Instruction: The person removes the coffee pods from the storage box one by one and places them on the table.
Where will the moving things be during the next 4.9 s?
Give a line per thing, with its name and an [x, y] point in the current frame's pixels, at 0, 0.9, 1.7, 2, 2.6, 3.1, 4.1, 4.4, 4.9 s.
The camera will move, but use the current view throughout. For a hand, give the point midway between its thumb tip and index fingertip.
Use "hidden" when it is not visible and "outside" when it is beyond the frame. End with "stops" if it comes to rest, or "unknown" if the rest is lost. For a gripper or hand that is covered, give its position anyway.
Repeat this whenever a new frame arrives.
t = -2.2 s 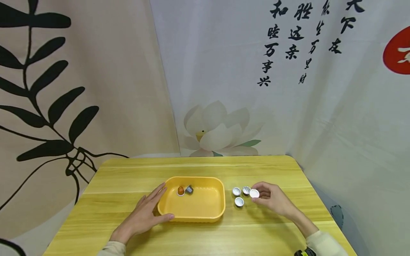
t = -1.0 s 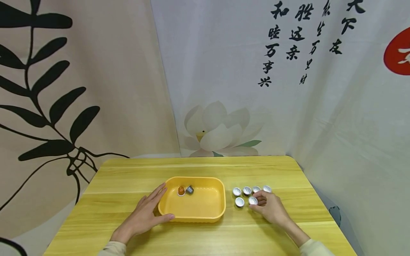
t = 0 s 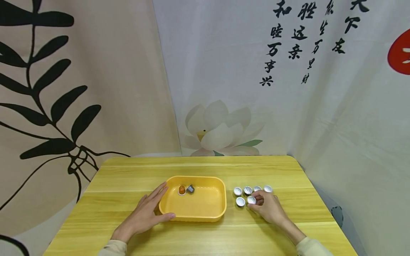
right hand: [245, 202] [247, 202] [245, 192] [236, 186] [215, 182] [200, 183] [185, 190] [185, 192] [189, 199]

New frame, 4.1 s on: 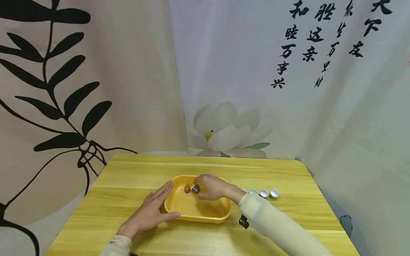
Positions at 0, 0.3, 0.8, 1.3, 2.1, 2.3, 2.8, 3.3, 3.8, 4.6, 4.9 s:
blue-gray coffee pod with silver lid: [196, 188] [196, 189] [200, 195] [203, 196] [206, 194] [207, 193] [206, 194] [211, 192] [223, 189] [253, 192] [260, 194]
right hand: [191, 189] [191, 191] [195, 199] [197, 203] [199, 199] [198, 197] [199, 197] [204, 194] [216, 191] [245, 192] [253, 194]

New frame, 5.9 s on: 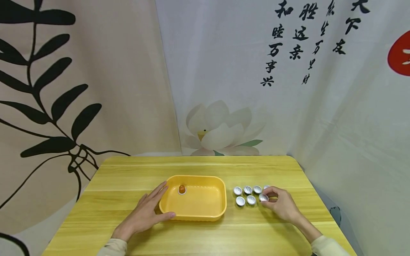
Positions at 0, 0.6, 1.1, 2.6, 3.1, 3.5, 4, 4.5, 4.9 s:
right hand: [257, 199] [257, 201] [257, 201] [256, 198] [254, 188] [240, 181] [218, 179] [201, 180] [190, 181]

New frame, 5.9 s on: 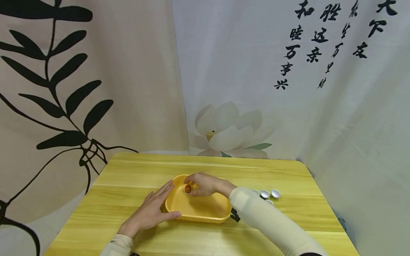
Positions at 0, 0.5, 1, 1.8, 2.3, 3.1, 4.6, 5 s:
orange coffee pod with silver lid: [188, 189] [188, 191] [190, 196] [190, 194] [194, 192] [202, 188] [224, 182] [233, 181]
right hand: [184, 189] [183, 192] [187, 198] [187, 194] [191, 193] [198, 189] [220, 182] [228, 182]

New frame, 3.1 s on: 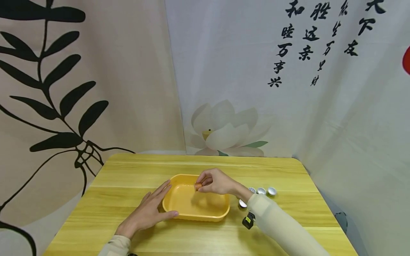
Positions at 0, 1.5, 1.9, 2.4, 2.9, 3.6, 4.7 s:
orange coffee pod with silver lid: [198, 187] [220, 180] [228, 180] [238, 183] [256, 185] [277, 195] [278, 201]
right hand: [194, 188] [216, 181] [223, 181] [232, 184] [249, 186] [269, 195] [272, 203]

